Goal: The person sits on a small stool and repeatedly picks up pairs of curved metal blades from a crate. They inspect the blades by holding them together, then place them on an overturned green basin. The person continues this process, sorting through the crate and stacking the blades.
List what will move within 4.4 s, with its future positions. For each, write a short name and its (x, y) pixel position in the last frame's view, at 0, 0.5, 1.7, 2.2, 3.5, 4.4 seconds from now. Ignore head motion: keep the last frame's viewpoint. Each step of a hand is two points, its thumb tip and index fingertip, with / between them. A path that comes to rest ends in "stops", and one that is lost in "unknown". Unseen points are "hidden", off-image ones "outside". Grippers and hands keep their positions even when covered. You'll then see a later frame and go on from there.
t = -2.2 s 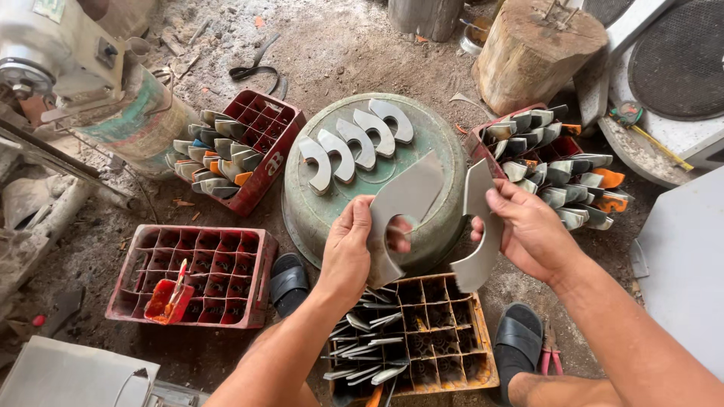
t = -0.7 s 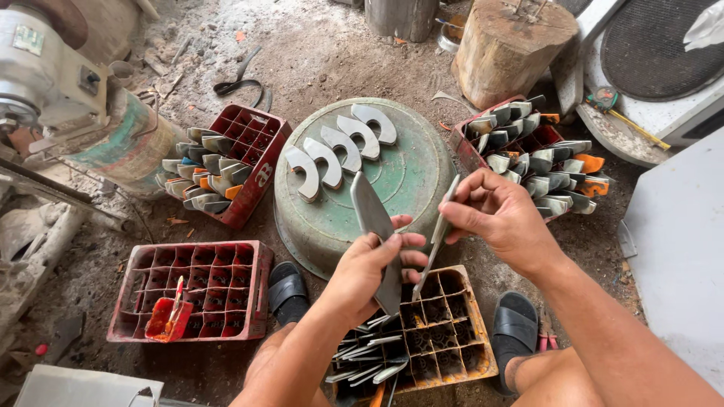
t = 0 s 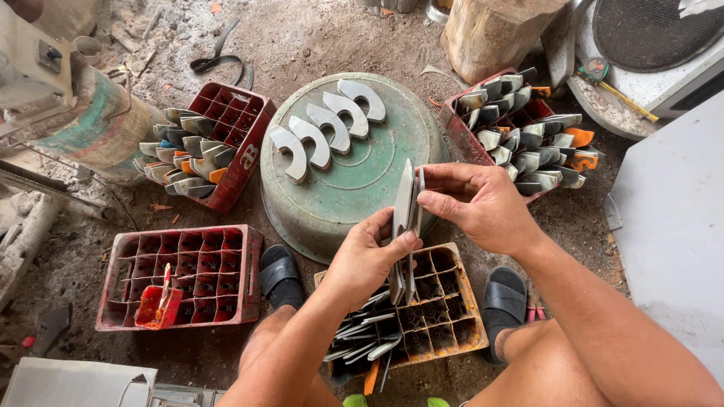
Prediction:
wide curved grey metal blade: (402, 224) (403, 232) (420, 255) (427, 253) (435, 248) (426, 232)
curved light grey metal blade: (415, 226) (411, 232) (426, 255) (433, 253) (441, 248) (433, 233)
left hand: (413, 233)/(418, 218) (414, 237)/(419, 219) (432, 262)/(447, 251) (431, 260)/(448, 258) (419, 231)/(437, 265) (402, 225)/(418, 254)
right hand: (427, 201)/(420, 175) (422, 197)/(411, 174) (422, 249)/(407, 170) (425, 241)/(411, 168) (458, 141)/(436, 192) (476, 126)/(439, 187)

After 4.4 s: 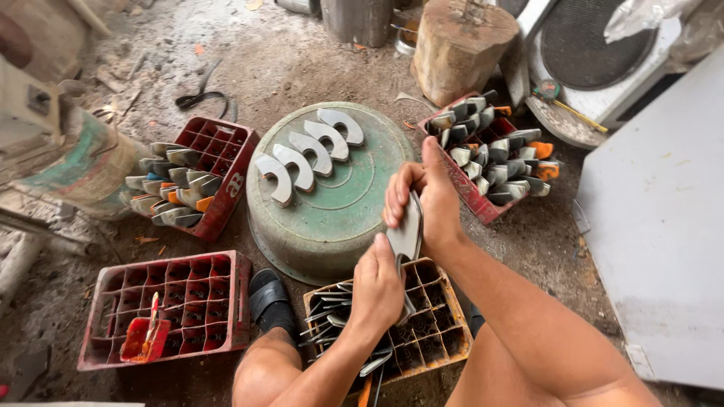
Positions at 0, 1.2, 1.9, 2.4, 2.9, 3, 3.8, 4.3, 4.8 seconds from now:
wide curved grey metal blade: (405, 240) (421, 244) (406, 250) (404, 254) (340, 221) (323, 189) (302, 149) hidden hidden
curved light grey metal blade: (412, 240) (430, 241) (412, 247) (414, 246) (375, 217) (354, 187) (325, 151) (319, 145) (319, 145)
left hand: (383, 235)/(401, 262) (440, 266)/(429, 266) (396, 238)/(412, 267) (388, 239)/(412, 272) (346, 292)/(346, 289) (349, 322)/(332, 307) (299, 323)/(294, 308) (289, 327)/(291, 312) (304, 333)/(294, 338)
right hand: (439, 141)/(412, 196) (436, 129)/(428, 194) (412, 154)/(398, 205) (408, 154)/(398, 207) (337, 227)/(342, 210) (322, 192)/(330, 176) (292, 160)/(296, 148) (294, 145)/(297, 134) (383, 286)/(384, 286)

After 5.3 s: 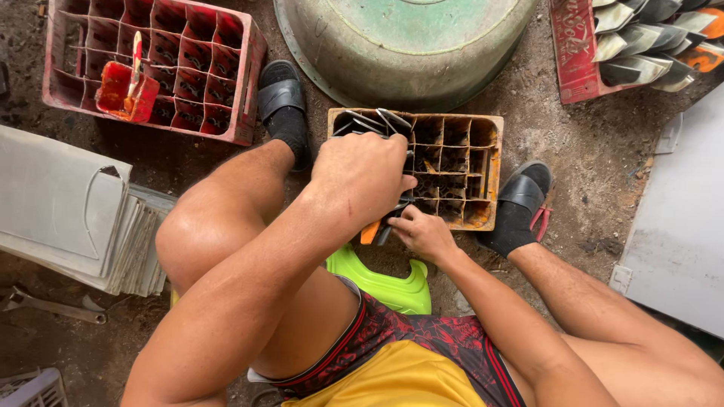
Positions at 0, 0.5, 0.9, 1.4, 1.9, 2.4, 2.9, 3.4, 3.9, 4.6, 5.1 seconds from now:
curved dark grey metal blade: hidden hidden hidden (451, 144) (430, 127) (422, 119) (564, 104) (699, 40) (718, 54) (698, 60) (690, 89)
curved pale grey metal blade: hidden hidden hidden hidden hidden (395, 213) (561, 131) outside outside outside (700, 86)
left hand: (410, 185)/(384, 166) (405, 186)/(380, 168) (384, 196)/(374, 189) (423, 192)/(400, 183) (405, 177)/(389, 165) (397, 173)/(383, 148) (520, 171)/(517, 119) (658, 142)/(658, 57) (646, 161)/(658, 77) (641, 163)/(667, 80) (612, 82)/(654, 114)
right hand: (395, 234)/(392, 224) (411, 229)/(402, 219) (393, 214)/(393, 211) (451, 173)/(442, 176) (394, 225)/(399, 212) (403, 224)/(403, 215) (582, 133)/(579, 77) outside outside outside outside

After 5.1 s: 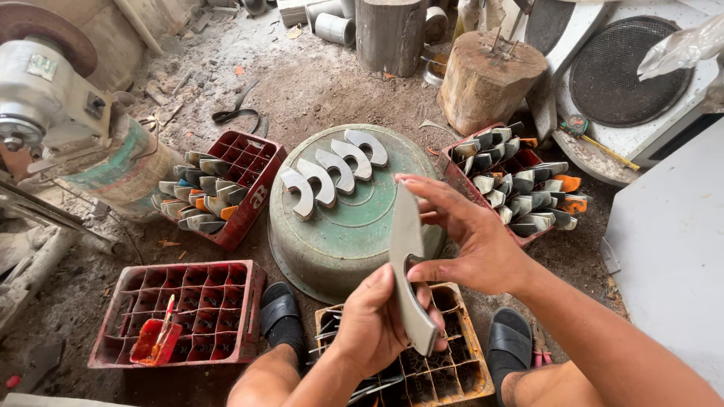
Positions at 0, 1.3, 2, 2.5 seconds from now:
curved dark grey metal blade: (405, 262) (419, 276) (418, 275) (427, 289)
curved pale grey metal blade: (408, 260) (422, 276) (421, 275) (431, 289)
left hand: (384, 265)/(420, 272) (422, 287)/(437, 281) (425, 285)/(442, 286) (417, 272)/(435, 309)
right hand: (419, 278)/(410, 186) (423, 237)/(411, 198) (420, 223)/(408, 211) (444, 180)/(431, 231)

